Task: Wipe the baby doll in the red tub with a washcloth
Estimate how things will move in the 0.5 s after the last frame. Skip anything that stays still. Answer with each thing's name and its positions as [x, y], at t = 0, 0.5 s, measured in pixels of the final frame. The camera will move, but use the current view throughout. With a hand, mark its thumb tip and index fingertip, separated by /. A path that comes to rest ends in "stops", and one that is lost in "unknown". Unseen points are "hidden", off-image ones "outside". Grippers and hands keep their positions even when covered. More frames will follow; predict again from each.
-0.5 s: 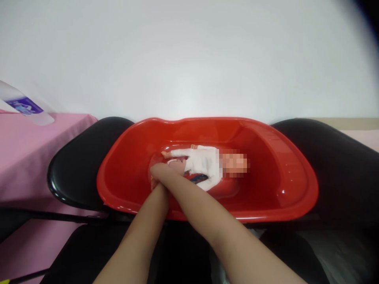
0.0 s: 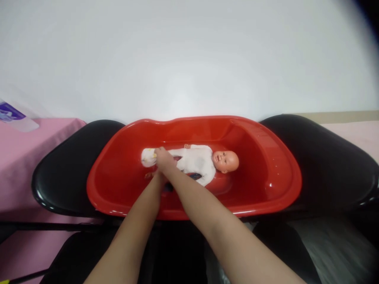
white washcloth: [149, 157] [169, 152]
right hand: [159, 157]/[157, 155] [175, 153]/[173, 149]

